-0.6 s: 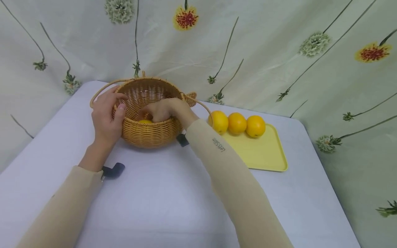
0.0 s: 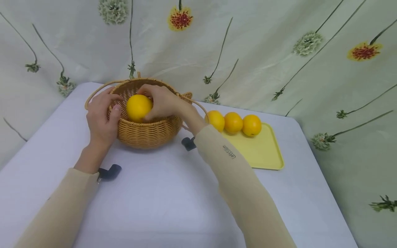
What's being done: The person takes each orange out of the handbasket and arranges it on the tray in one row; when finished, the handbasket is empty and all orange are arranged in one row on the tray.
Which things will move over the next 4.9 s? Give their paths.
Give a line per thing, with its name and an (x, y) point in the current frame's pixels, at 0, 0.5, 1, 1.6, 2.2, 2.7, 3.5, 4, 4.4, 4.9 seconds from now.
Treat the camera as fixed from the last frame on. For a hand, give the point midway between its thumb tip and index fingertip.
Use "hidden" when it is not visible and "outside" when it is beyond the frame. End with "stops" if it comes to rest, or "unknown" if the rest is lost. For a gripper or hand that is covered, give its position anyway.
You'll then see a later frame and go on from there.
orange: (139, 108) (162, 94) (198, 104) (228, 112) (250, 110) (273, 113) (270, 127) stops
right hand: (133, 107) (153, 94) (192, 103) (220, 110) (242, 108) (265, 110) (262, 124) (262, 122) stops

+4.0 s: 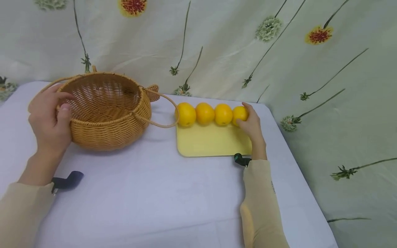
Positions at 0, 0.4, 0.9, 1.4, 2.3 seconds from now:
right hand: (233, 111) (232, 110) (232, 110) (233, 109) (218, 100)

